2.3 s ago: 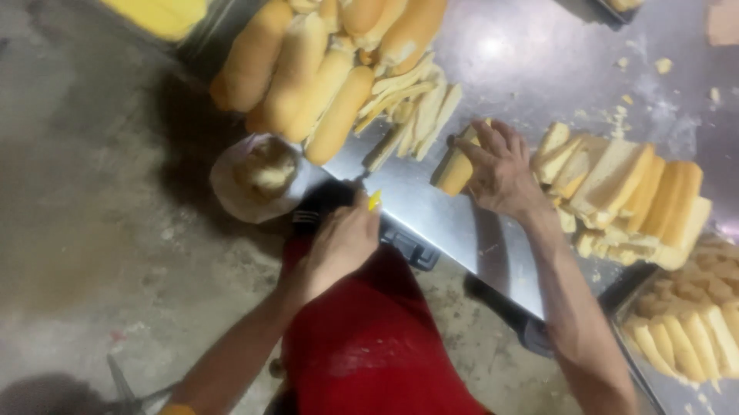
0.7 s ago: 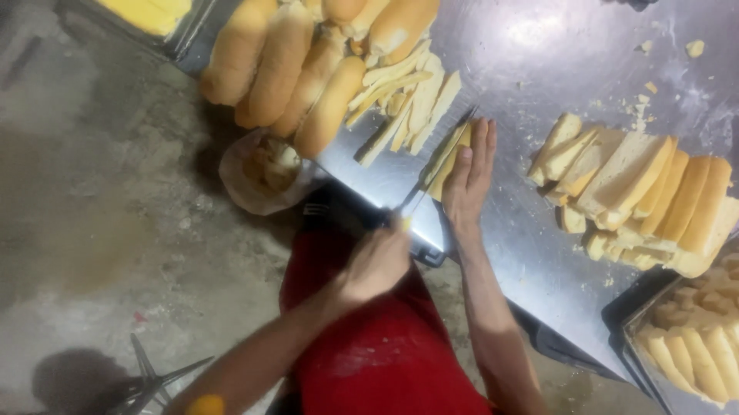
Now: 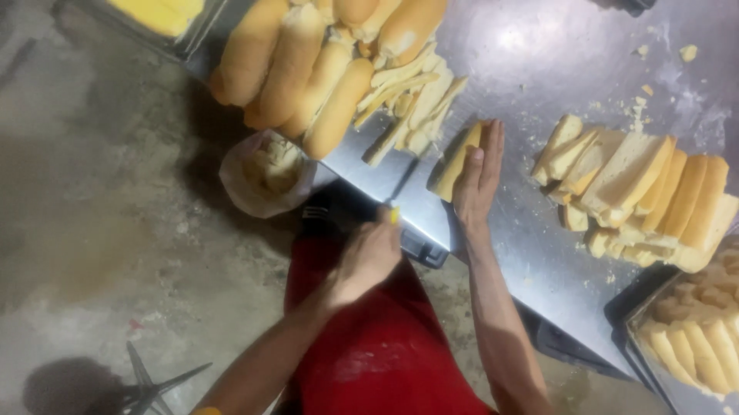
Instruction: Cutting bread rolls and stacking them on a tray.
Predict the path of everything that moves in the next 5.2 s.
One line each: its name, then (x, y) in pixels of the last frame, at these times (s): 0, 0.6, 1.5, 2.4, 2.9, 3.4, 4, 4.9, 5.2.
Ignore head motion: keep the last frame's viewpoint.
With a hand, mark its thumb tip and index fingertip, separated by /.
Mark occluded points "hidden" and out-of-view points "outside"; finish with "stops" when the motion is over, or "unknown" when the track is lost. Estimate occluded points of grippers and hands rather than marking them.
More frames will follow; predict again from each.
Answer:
yellow-handled knife: (423, 159) (453, 155) (439, 170) (449, 151) (456, 144) (431, 171) (351, 244) (445, 153) (418, 117)
trimmed bread piece: (461, 160) (457, 147) (455, 143) (460, 141) (468, 140) (464, 133) (472, 131) (502, 145) (498, 162)
left hand: (397, 219)/(387, 205) (427, 209)/(412, 194) (406, 232)/(395, 213) (412, 212)/(402, 195) (409, 209)/(403, 184) (404, 216)/(392, 206) (316, 303)/(307, 305) (419, 211)/(403, 198) (401, 198)/(393, 194)
right hand: (481, 147)/(498, 118) (486, 128)/(493, 109) (480, 123)/(484, 104) (482, 122)/(490, 103) (478, 130)/(497, 101) (462, 128)/(481, 96) (465, 131)/(492, 98) (495, 132)/(547, 115) (478, 142)/(470, 114)

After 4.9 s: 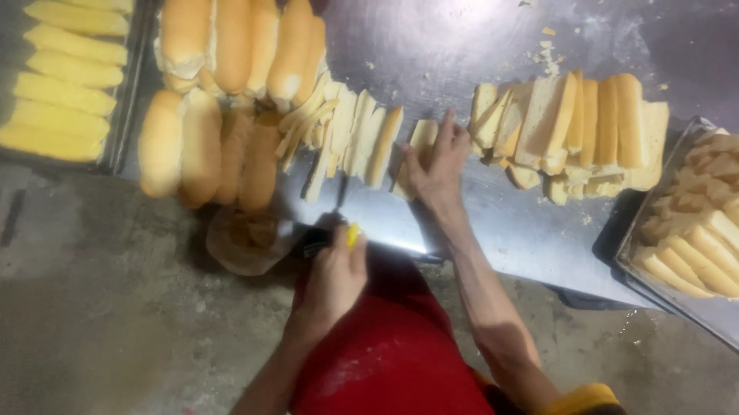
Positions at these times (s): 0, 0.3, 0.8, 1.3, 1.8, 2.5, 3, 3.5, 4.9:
yellow-handled knife: (368, 179) (327, 158) (370, 181) (371, 179) (361, 192) (386, 235) (401, 204) (406, 205) (357, 148)
trimmed bread piece: (417, 156) (410, 174) (455, 169) (453, 185) (452, 185) (445, 188) (427, 200) (414, 208) (421, 206)
pale rectangular bread slice: hidden hidden (418, 166) (418, 166) (404, 171) (398, 171) (398, 171) (398, 171) (379, 149)
left hand: (359, 240)/(347, 230) (333, 235)/(332, 231) (353, 245)/(344, 243) (355, 248)/(349, 252) (345, 253)/(338, 252) (355, 293)/(355, 283) (379, 267)/(370, 260) (382, 269)/(377, 267) (343, 230)/(336, 224)
right hand: (409, 145)/(451, 114) (392, 160)/(373, 139) (459, 163)/(460, 160) (450, 168)/(460, 149) (390, 194)/(418, 150) (443, 195)/(461, 177) (443, 191)/(458, 170) (421, 189)/(434, 162) (396, 151)/(409, 132)

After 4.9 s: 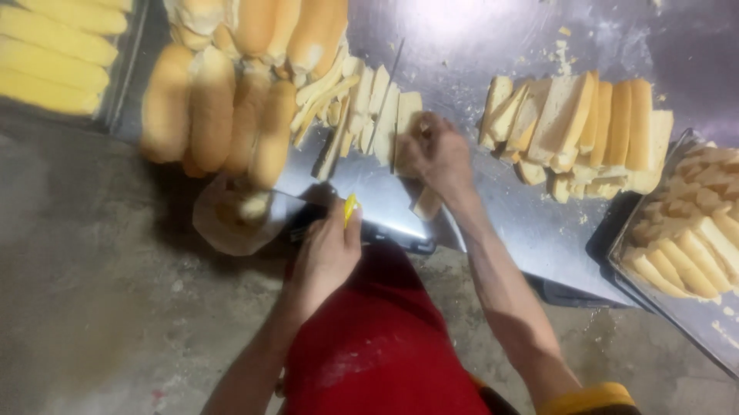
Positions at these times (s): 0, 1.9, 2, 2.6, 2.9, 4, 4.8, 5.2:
yellow-handled knife: (374, 129) (409, 200) (407, 201) (402, 213) (398, 183) (351, 149) (352, 128) (386, 149)
trimmed bread piece: (432, 194) (418, 199) (415, 198) (416, 200) (427, 188) (426, 137) (389, 204) (383, 236)
pale rectangular bread slice: (409, 129) (388, 143) (388, 143) (388, 143) (388, 143) (388, 143) (414, 205) (412, 239)
left hand: (355, 213)/(346, 206) (380, 283)/(384, 263) (381, 277)/(370, 259) (377, 271)/(367, 258) (378, 241)/(370, 235) (350, 204)/(346, 201) (324, 176)/(314, 154) (381, 205)/(378, 192)
right hand: (411, 136)/(425, 118) (424, 180)/(435, 152) (423, 181)/(433, 153) (425, 180)/(434, 152) (440, 177)/(449, 151) (411, 155)/(425, 148) (403, 196)/(397, 177) (402, 226)/(399, 208)

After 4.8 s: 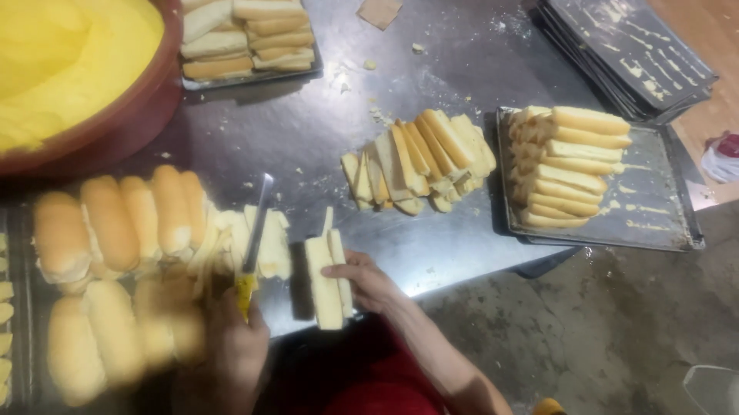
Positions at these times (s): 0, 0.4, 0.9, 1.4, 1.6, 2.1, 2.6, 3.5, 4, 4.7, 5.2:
yellow-handled knife: (254, 244) (284, 237) stops
trimmed bread piece: (324, 282) (335, 315) (438, 334) (533, 323) (531, 311) (567, 284) (610, 223) (598, 194) (615, 172) stops
pale rectangular bread slice: (341, 272) (354, 303) (524, 320) (680, 283) (691, 221) (595, 155) (613, 159) (628, 152) stops
left hand: (254, 300)/(235, 289) (306, 298)/(304, 283) (466, 299)/(477, 303) (562, 292)/(573, 300) (561, 278)/(571, 287) (603, 254)/(596, 248) (676, 211)/(656, 194) (669, 207)/(661, 189) (649, 198)/(637, 188) (463, 98)/(430, 76) (439, 102)/(436, 95)
right hand: (325, 272)/(316, 256) (339, 298)/(333, 280) (517, 308)/(501, 298) (708, 280)/(667, 264) (715, 216)/(682, 196) (602, 170)/(600, 144) (630, 173)/(633, 141) (650, 202)/(649, 180) (650, 139)/(652, 104) (605, 84)/(589, 69) (473, 124)/(478, 105)

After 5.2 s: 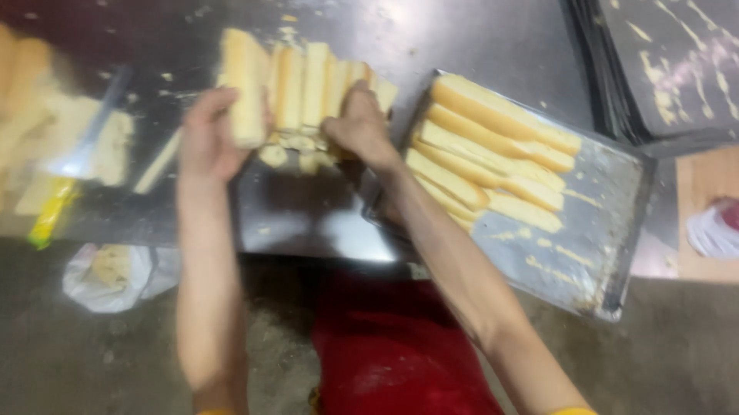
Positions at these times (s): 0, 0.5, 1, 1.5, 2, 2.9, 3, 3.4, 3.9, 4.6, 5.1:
golden-edged bread slice: (358, 90) (315, 132) (569, 251) (567, 241) (550, 240) (549, 253) stops
long bread slice: (253, 92) (249, 151) (337, 247) (406, 253) (423, 249) (468, 251) (466, 251) (495, 245) (481, 244) stops
long crusted bread slice: (241, 88) (246, 154) (342, 253) (415, 259) (424, 257) (438, 260) (443, 262) (488, 285) (511, 282) (484, 271) (482, 264)
left hand: (234, 93)/(256, 82) (260, 163)/(281, 140) (393, 273)/(392, 237) (477, 277)/(458, 239) (482, 278)/(463, 237) (477, 297)/(461, 258) (487, 301)/(469, 262) (546, 323)/(526, 282) (511, 303)/(541, 284) (473, 282)/(482, 271) (472, 279)/(480, 265)
right hand: (329, 123)/(353, 101) (322, 158)/(330, 139) (558, 269)/(560, 235) (548, 258)/(595, 209) (555, 262)/(599, 226) (506, 277)/(502, 246) (504, 274)/(500, 242) (531, 272)/(534, 250) (568, 302)/(577, 274) (521, 299)/(535, 278) (519, 290)/(537, 266)

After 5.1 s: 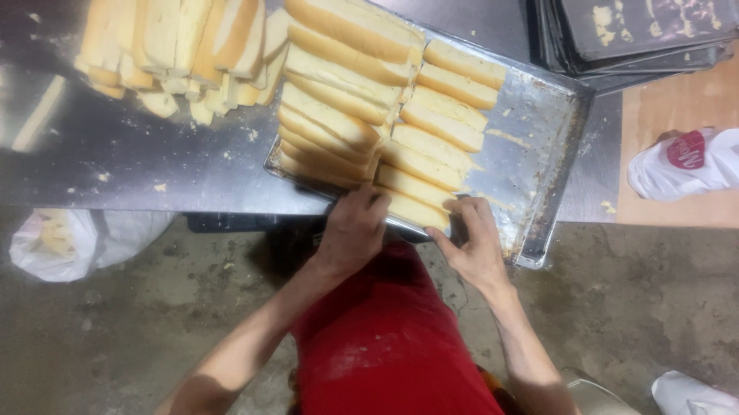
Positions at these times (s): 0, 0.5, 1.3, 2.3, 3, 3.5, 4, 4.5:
long crusted bread slice: (411, 210) (419, 217) hidden hidden (406, 244) stops
brown-crusted bread slice: (239, 37) (239, 37) (301, 47) (310, 5) (457, 97) (458, 102) (447, 95) (447, 95)
narrow pale bread slice: hidden hidden hidden (85, 57) (139, 156) (210, 166) (438, 174) (477, 126)
wide pale bread slice: hidden hidden (196, 46) (4, 33) (74, 150) (129, 152) (397, 156) (337, 173)
left hand: (378, 216)/(386, 201) (395, 229)/(398, 207) (228, 64)/(214, 42) (71, 68)/(57, 55) (123, 170)/(109, 163) (196, 184)/(188, 168) (417, 188)/(416, 160) (344, 201)/(352, 189)
right hand: (431, 230)/(449, 204) (426, 238)/(454, 196) (280, 67)/(308, 18) (275, 50)/(315, 2) (453, 118)/(466, 88) (455, 118)/(467, 86) (447, 168)/(422, 156) (475, 124)/(482, 108)

